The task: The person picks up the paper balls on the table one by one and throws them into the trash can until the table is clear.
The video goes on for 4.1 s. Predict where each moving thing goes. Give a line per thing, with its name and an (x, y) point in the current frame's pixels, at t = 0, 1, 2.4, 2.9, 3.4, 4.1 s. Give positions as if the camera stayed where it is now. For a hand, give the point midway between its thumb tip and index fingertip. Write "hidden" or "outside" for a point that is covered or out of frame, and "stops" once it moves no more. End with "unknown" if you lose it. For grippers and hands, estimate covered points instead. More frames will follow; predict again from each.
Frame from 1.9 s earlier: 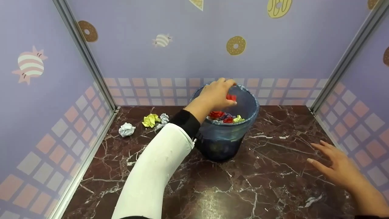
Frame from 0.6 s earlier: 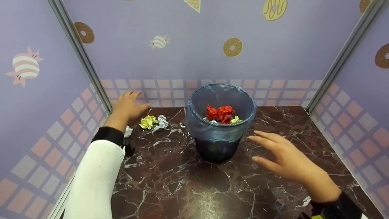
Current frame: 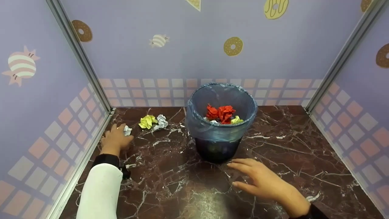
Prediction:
white crumpled paper ball: (126, 131) (130, 142) (146, 101) (191, 87) (225, 95) (225, 120)
left hand: (128, 126) (128, 143) (146, 102) (188, 89) (218, 96) (231, 96)
right hand: (228, 171) (230, 173) (258, 150) (291, 140) (298, 141) (295, 143)

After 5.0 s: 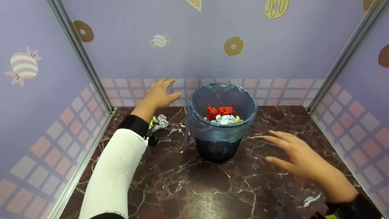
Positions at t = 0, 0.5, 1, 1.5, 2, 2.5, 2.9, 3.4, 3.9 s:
grayish-white crumpled paper ball: (162, 122) (162, 122) (162, 122) (162, 122) (166, 122) (167, 128) (167, 132) (157, 124) (162, 95)

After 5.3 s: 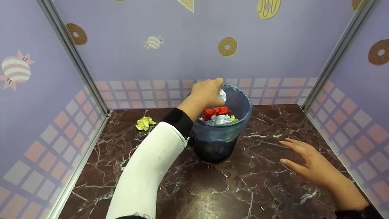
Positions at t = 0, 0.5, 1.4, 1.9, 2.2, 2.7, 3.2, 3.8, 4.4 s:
grayish-white crumpled paper ball: (222, 96) (204, 115) stops
yellow crumpled paper ball: (145, 123) (145, 123) (145, 123) (145, 123) (145, 123) (147, 125) (144, 133) (138, 128) (140, 96)
left hand: (217, 94) (217, 84) (159, 95) (151, 121) (151, 125) (146, 130) (144, 134) (134, 129) (135, 98)
right hand: (278, 150) (275, 149) (237, 153) (230, 164) (232, 165) (234, 165) (234, 165) (239, 162) (266, 150)

